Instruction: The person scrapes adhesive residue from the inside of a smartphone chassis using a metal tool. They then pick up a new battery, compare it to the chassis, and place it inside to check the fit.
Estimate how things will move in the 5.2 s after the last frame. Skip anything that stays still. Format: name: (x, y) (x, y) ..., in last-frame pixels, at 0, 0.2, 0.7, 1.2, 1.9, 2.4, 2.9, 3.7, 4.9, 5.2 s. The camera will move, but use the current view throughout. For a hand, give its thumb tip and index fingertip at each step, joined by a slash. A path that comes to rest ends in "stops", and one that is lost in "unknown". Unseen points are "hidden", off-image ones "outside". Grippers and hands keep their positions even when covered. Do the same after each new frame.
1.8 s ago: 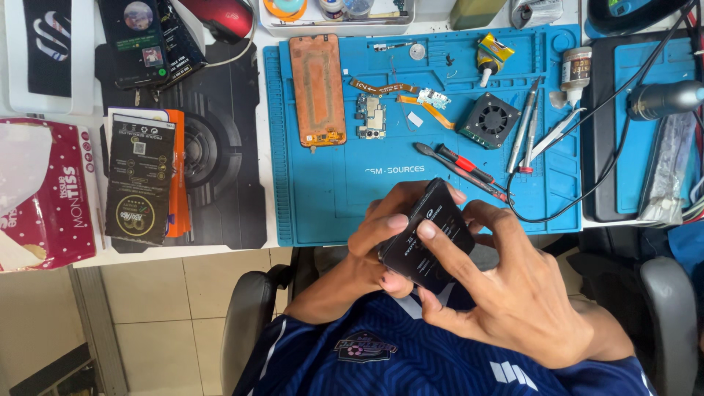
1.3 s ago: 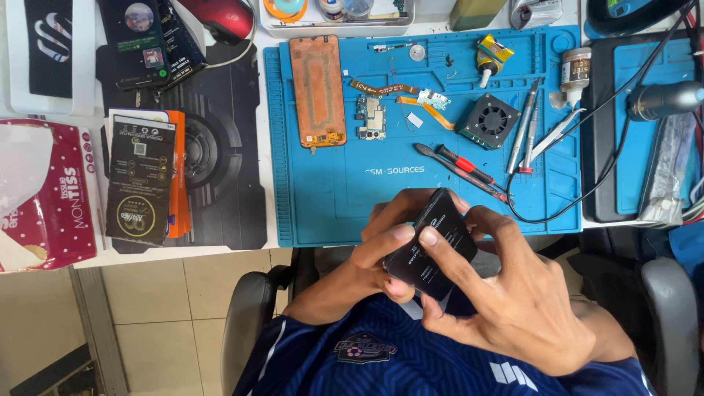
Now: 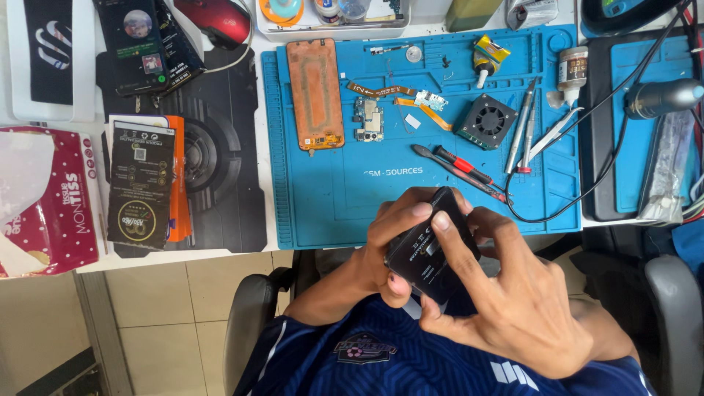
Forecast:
smartphone with black and gold printed screen film: (433, 246) (435, 247) (432, 249) (434, 249) (434, 245) (436, 244) (438, 243) (438, 231) (439, 186) (466, 118)
left hand: (401, 289)/(424, 208) (403, 289)/(428, 209) (388, 289)/(424, 212) (391, 288)/(428, 207) (399, 280)/(431, 201) (404, 279)/(427, 202) (406, 276)/(425, 196) (408, 267)/(434, 184) (408, 118)/(421, 99) (401, 199)/(369, 110)
right hand: (424, 298)/(441, 212) (423, 298)/(444, 213) (421, 297)/(432, 229) (421, 299)/(435, 225) (420, 299)/(440, 217) (420, 292)/(439, 215) (419, 290)/(440, 212) (412, 271)/(440, 203) (482, 111)/(477, 91) (564, 50)/(558, 40)

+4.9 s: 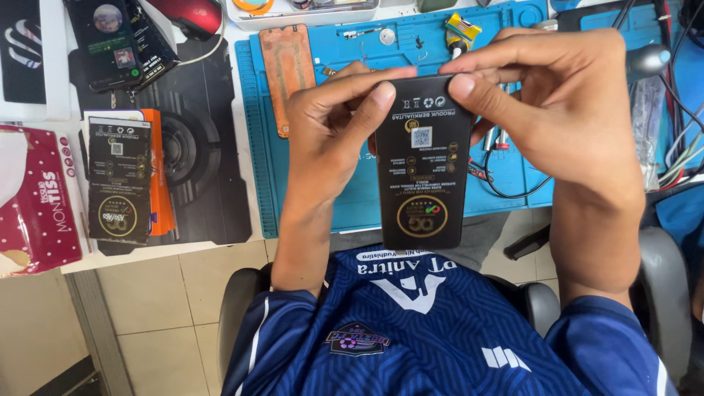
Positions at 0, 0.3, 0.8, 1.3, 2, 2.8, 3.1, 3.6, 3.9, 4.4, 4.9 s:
smartphone with black and gold printed screen film: (424, 160) (445, 92) (462, 121) (427, 190) (410, 218) (421, 193) (426, 198) (432, 196) (427, 193) (443, 155) (421, 139)
left hand: (388, 94)/(401, 76) (386, 173)/(350, 90) (414, 192)/(370, 92) (402, 244)/(413, 149) (363, 264)/(420, 166) (386, 154)/(383, 126) (394, 170)/(391, 143) (411, 178)/(396, 143) (402, 149)/(393, 137) (415, 144)/(406, 121) (385, 117)/(388, 110)
right hand: (458, 81)/(452, 62) (532, 16)/(526, 8) (538, 136)/(540, 122) (472, 169)/(470, 137) (441, 189)/(450, 155) (464, 175)/(476, 141) (482, 173)/(481, 155) (491, 162)/(491, 148) (486, 138)/(478, 129) (505, 84)/(489, 71) (465, 125)/(492, 56)

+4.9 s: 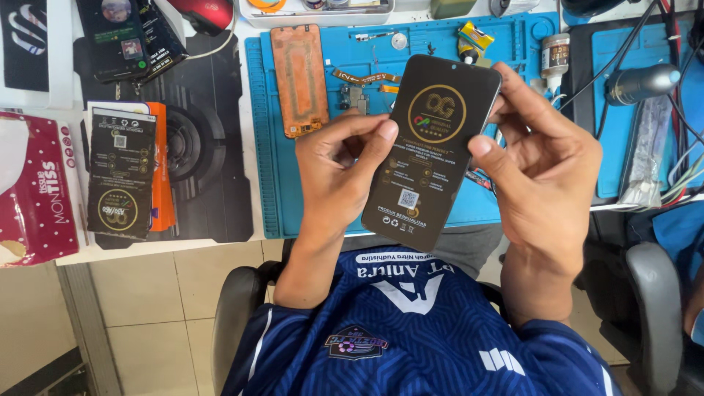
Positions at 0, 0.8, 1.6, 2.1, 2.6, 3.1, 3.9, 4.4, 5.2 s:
smartphone with black and gold printed screen film: (427, 152) (402, 137) (423, 102) (408, 97) (410, 88) (420, 98) (444, 102) (472, 109) (469, 120)
left hand: (391, 127)/(394, 121) (367, 140)/(372, 124) (385, 122)/(380, 137) (376, 115)/(381, 128) (394, 186)/(367, 115) (411, 197)/(417, 183) (432, 239)/(417, 186) (429, 257)/(422, 210) (421, 264)/(412, 216)
right hand: (472, 140)/(502, 73) (452, 210)/(494, 179) (483, 156)/(470, 136) (420, 173)/(434, 162) (430, 165)/(445, 161) (430, 185)/(460, 186) (456, 211)/(471, 219) (461, 245)/(481, 252) (439, 250)/(556, 252)

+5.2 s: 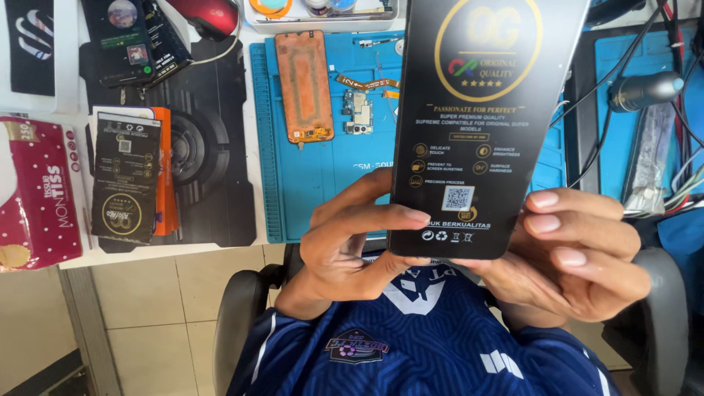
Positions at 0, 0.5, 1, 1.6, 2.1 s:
smartphone with black and gold printed screen film: (475, 116) (473, 116) (478, 116) (485, 110) (483, 169)
left hand: (425, 261)/(416, 212) (414, 244)/(403, 182) (413, 245)/(404, 184) (420, 247)/(413, 204) (404, 233)/(369, 177)
right hand: (443, 248)/(563, 250) (448, 259)/(574, 255) (452, 259)/(573, 257) (508, 269)/(602, 219) (486, 192)/(504, 178)

